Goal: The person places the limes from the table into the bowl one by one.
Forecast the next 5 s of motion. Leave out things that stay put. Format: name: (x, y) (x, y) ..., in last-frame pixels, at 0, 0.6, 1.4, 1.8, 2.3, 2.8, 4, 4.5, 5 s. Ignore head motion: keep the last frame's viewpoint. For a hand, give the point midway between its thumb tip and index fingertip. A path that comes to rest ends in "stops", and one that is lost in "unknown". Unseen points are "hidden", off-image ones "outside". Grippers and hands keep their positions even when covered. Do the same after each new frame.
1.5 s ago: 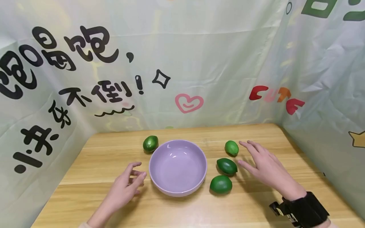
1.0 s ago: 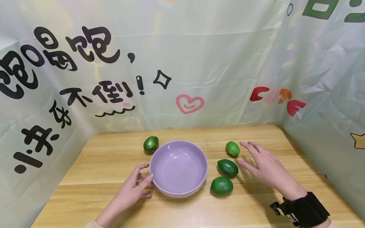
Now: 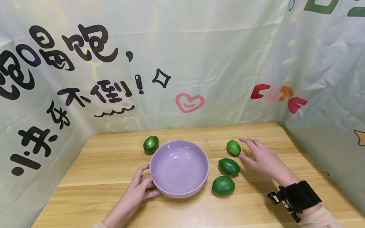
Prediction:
small bright green lime: (234, 148) (234, 148) (234, 148) (233, 148) (233, 148) (234, 148) (233, 148) (229, 147) (222, 149)
right hand: (243, 148) (238, 146) (231, 146) (231, 146) (231, 147) (233, 147) (232, 146) (226, 147) (220, 148)

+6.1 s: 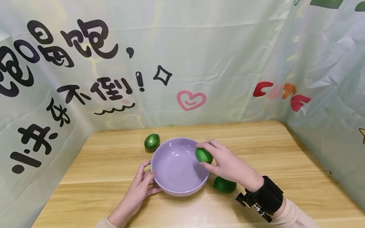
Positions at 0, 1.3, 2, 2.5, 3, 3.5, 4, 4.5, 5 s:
small bright green lime: (204, 156) (190, 171) (189, 172) (189, 173) (188, 174) (189, 175) (189, 176) stops
right hand: (201, 157) (186, 173) (186, 176) (186, 176) (186, 177) (186, 178) (187, 181) (187, 181) (189, 177)

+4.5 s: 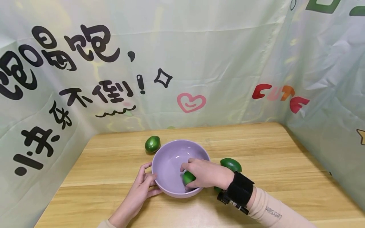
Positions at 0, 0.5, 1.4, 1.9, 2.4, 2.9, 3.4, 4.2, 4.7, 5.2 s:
right hand: (188, 182) (189, 178) (200, 169) (208, 163) (216, 161) (220, 161) (223, 164) (226, 167) stops

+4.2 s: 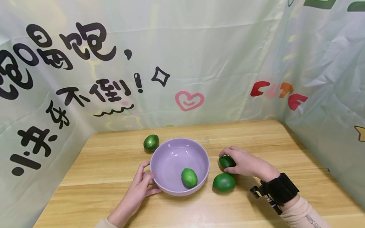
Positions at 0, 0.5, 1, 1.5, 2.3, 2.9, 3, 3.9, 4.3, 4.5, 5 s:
dark green oval lime: (229, 164) (228, 164) (228, 163) (228, 163) (227, 157) (227, 153) (227, 153) (222, 149) (217, 146) (215, 146) (208, 146)
right hand: (224, 165) (224, 165) (224, 165) (224, 164) (223, 159) (224, 156) (224, 155) (219, 152) (214, 149) (212, 149) (206, 149)

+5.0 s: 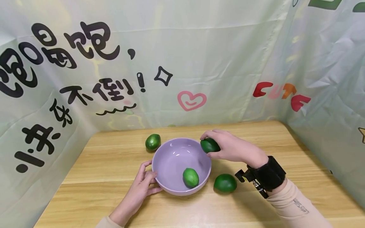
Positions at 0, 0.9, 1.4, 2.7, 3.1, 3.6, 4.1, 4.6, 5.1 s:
dark green oval lime: (210, 146) (198, 148) (194, 149) (189, 156) (188, 159) stops
right hand: (208, 149) (196, 151) (192, 152) (188, 160) (187, 163) stops

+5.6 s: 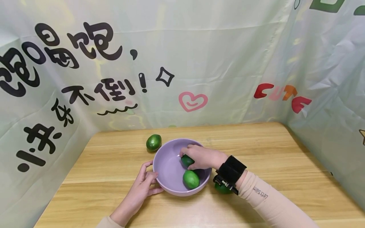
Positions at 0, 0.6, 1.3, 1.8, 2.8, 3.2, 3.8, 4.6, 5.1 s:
right hand: (188, 165) (188, 165) (188, 163) (192, 158) (209, 160) (220, 165) (225, 178) (222, 184) (221, 187)

